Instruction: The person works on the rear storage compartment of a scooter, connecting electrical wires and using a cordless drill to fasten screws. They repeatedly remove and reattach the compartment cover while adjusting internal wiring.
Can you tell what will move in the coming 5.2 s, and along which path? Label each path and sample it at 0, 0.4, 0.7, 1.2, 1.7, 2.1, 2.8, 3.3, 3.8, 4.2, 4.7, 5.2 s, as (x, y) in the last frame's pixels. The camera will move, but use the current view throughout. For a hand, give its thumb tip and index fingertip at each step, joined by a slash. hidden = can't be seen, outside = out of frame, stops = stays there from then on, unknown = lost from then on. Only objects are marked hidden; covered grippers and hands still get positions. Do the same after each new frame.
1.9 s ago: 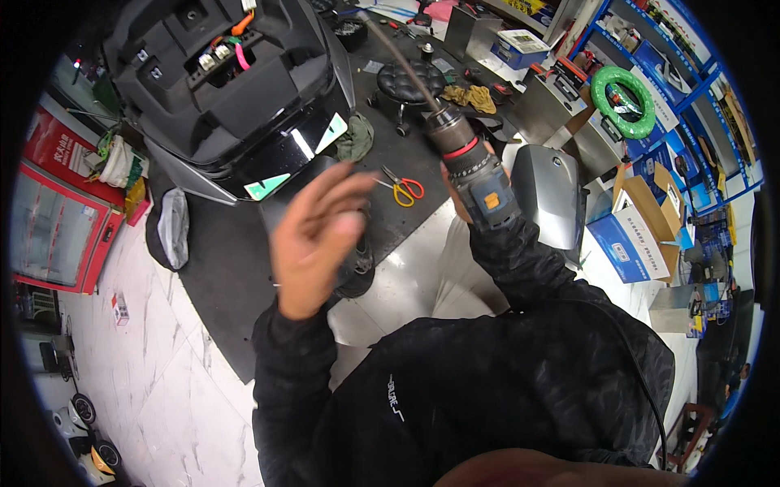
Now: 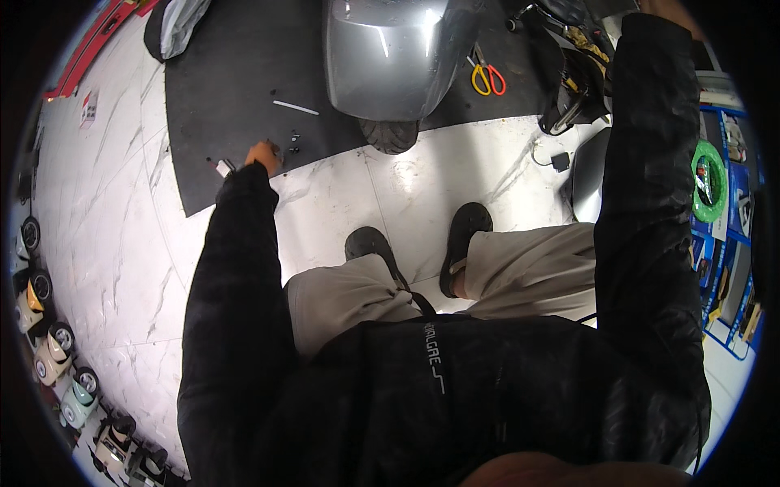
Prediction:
cordless drill with long bit: hidden hidden hidden hidden (721, 102) (616, 113) (549, 67) (540, 61) (574, 41) (572, 42) hidden hidden
left hand: (280, 160)/(277, 152) (296, 162)/(292, 155) (301, 161)/(295, 151) (306, 162)/(300, 161) (270, 149)/(268, 153) (175, 54)/(203, 58) unknown

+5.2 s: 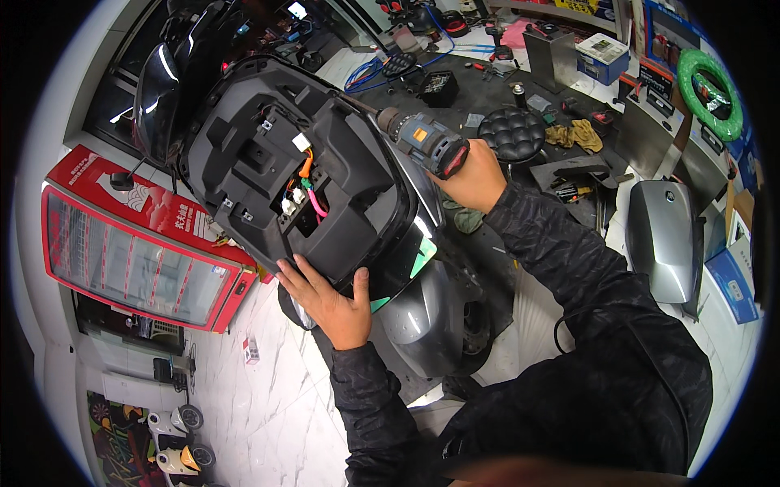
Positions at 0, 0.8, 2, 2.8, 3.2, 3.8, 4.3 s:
cordless drill with long bit: (422, 139) (400, 142) (396, 141) (453, 73) (568, 79) (612, 112) (484, 283)
left hand: (364, 269)/(297, 256) (361, 272)/(296, 258) (364, 272)/(297, 257) (299, 342)/(285, 334) (421, 385)/(416, 386) (409, 378)/(408, 379) (249, 336)/(259, 319)
right hand: (428, 170)/(433, 151) (417, 165)/(424, 151) (418, 157)/(422, 144) (453, 104)/(459, 83) (560, 94)/(552, 84) (560, 121)/(553, 97) (455, 312)/(444, 299)

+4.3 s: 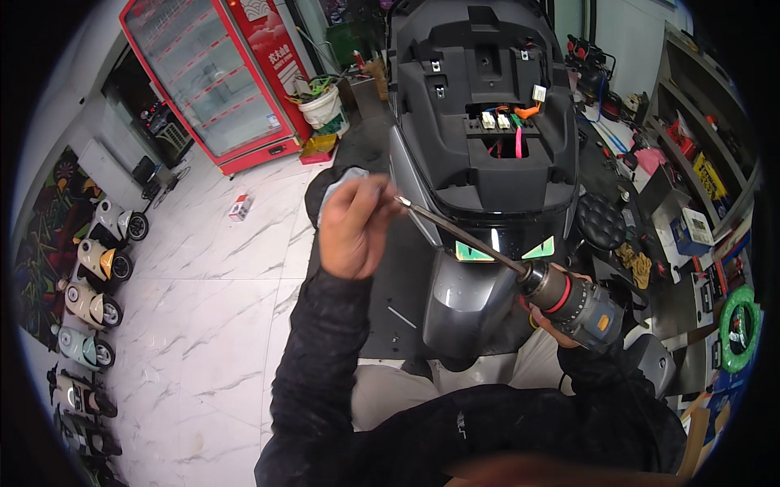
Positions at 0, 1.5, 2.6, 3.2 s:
cordless drill with long bit: (574, 304) (532, 58) (441, 26) outside
small dark screw: (392, 196) (408, 3) hidden hidden
left hand: (362, 188)/(381, 181) (479, 143)/(434, 105) (487, 141)/(442, 101) (489, 139)/(444, 98)
right hand: (531, 310)/(538, 294) (551, 88)/(548, 63) (464, 36)/(470, 19) (468, 24)/(486, 9)

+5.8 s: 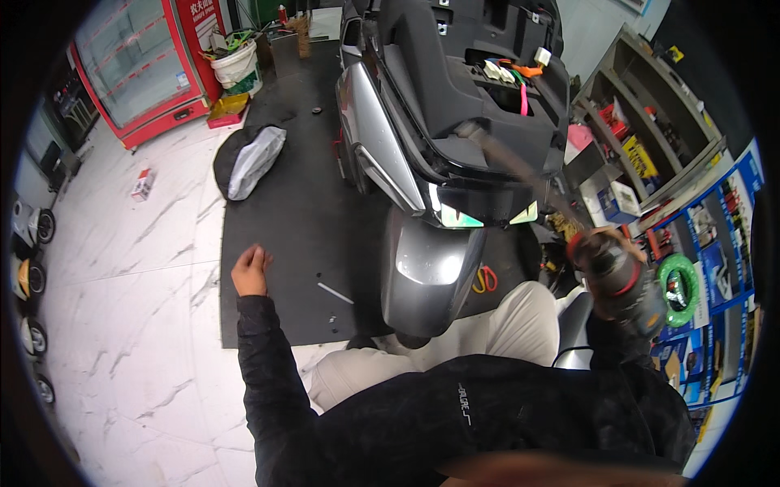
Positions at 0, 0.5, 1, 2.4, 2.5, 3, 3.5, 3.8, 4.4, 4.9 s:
cordless drill with long bit: (619, 282) (559, 284) (541, 290) (435, 311) (431, 313) (444, 315) (445, 312) (443, 311) (440, 310) (463, 302)
small dark screw: hidden (406, 194) (427, 149) (434, 137) (420, 135) (415, 135) (415, 135) (414, 135) (414, 134) hidden
left hand: (259, 248)/(259, 244) (383, 188)/(405, 174) (414, 147)/(431, 149) (438, 154)/(424, 146) (440, 174)/(425, 165) (474, 297)/(437, 240) (475, 289)/(439, 236) (471, 288)/(436, 234) (463, 286)/(438, 235) (256, 229)/(255, 199)
right hand: (590, 247)/(589, 237) (537, 278)/(527, 266) (517, 329)/(509, 296) (431, 339)/(435, 296) (431, 337)/(434, 297) (430, 334)/(436, 303) (427, 332)/(438, 301) (430, 330)/(438, 300) (428, 328)/(437, 300) (454, 327)/(456, 270)

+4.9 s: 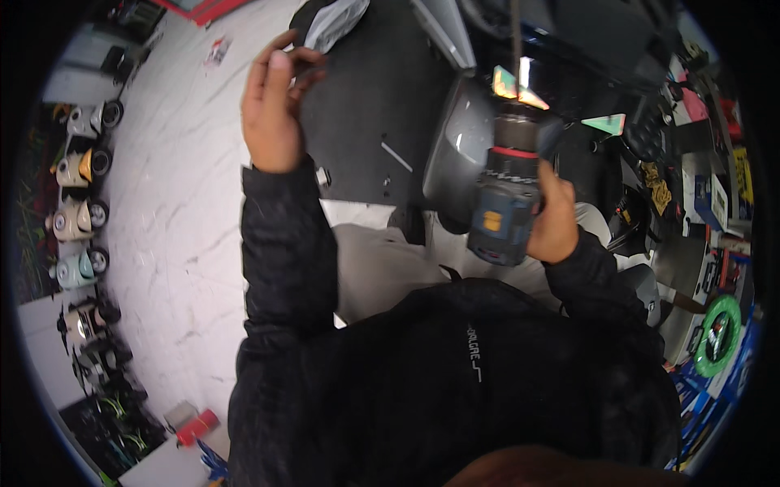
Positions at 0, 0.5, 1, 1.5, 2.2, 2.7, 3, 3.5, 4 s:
cordless drill with long bit: (506, 195) (557, 268) (495, 252) (520, 222) (549, 191) (543, 190) (556, 196) (502, 209) (450, 91)
small dark screw: (386, 194) (354, 146) (324, 104) (299, 70) outside outside outside outside outside
left hand: (279, 71)/(290, 46) (392, 186)/(385, 182) (380, 169)/(373, 169) (282, 68)/(286, 57) outside outside outside outside outside
right hand: (487, 220)/(508, 155) (530, 259)/(536, 219) (490, 253)/(501, 213) (500, 231)/(510, 170) (521, 201)/(527, 166) (504, 206)/(503, 188) (518, 207)/(514, 183) (502, 261)/(497, 164) (484, 160)/(488, 66)

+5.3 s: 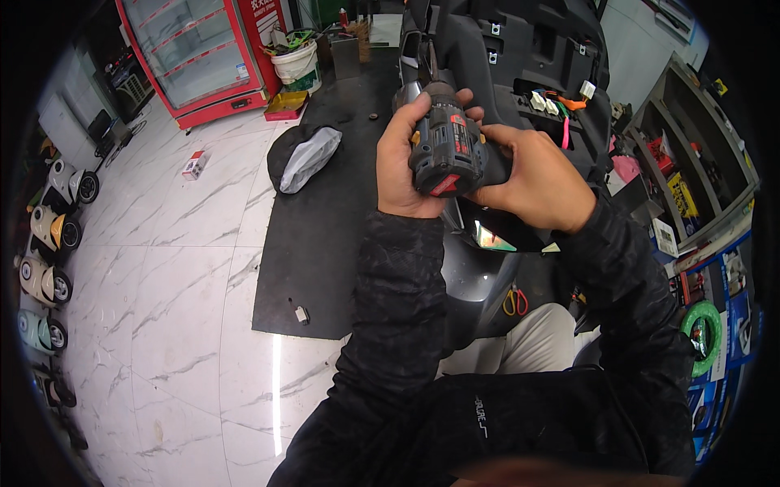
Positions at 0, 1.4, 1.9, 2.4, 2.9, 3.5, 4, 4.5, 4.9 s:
cordless drill with long bit: (445, 144) (450, 138) (528, 273) (519, 330) (524, 314) (535, 320) (537, 324) (626, 225) (614, 135)
silver bolt: hidden hidden (364, 319) (364, 319) (318, 307) (367, 260) (419, 255) (552, 75) (536, 41)
left hand: (413, 97)/(454, 88) (439, 98)/(451, 85) (330, 262)/(325, 257) (374, 331)/(365, 331) (311, 308)/(312, 300) (339, 253)/(353, 242) (379, 245)/(395, 236) (472, 99)/(422, 63) (503, 123)/(451, 72)
right hand: (478, 192)/(478, 142) (484, 176)/(483, 133) (498, 324)/(482, 276) (503, 342)/(487, 326) (493, 342)/(490, 328) (501, 361)/(500, 333) (515, 353)/(508, 331) (596, 247)/(604, 225) (603, 161)/(608, 147)

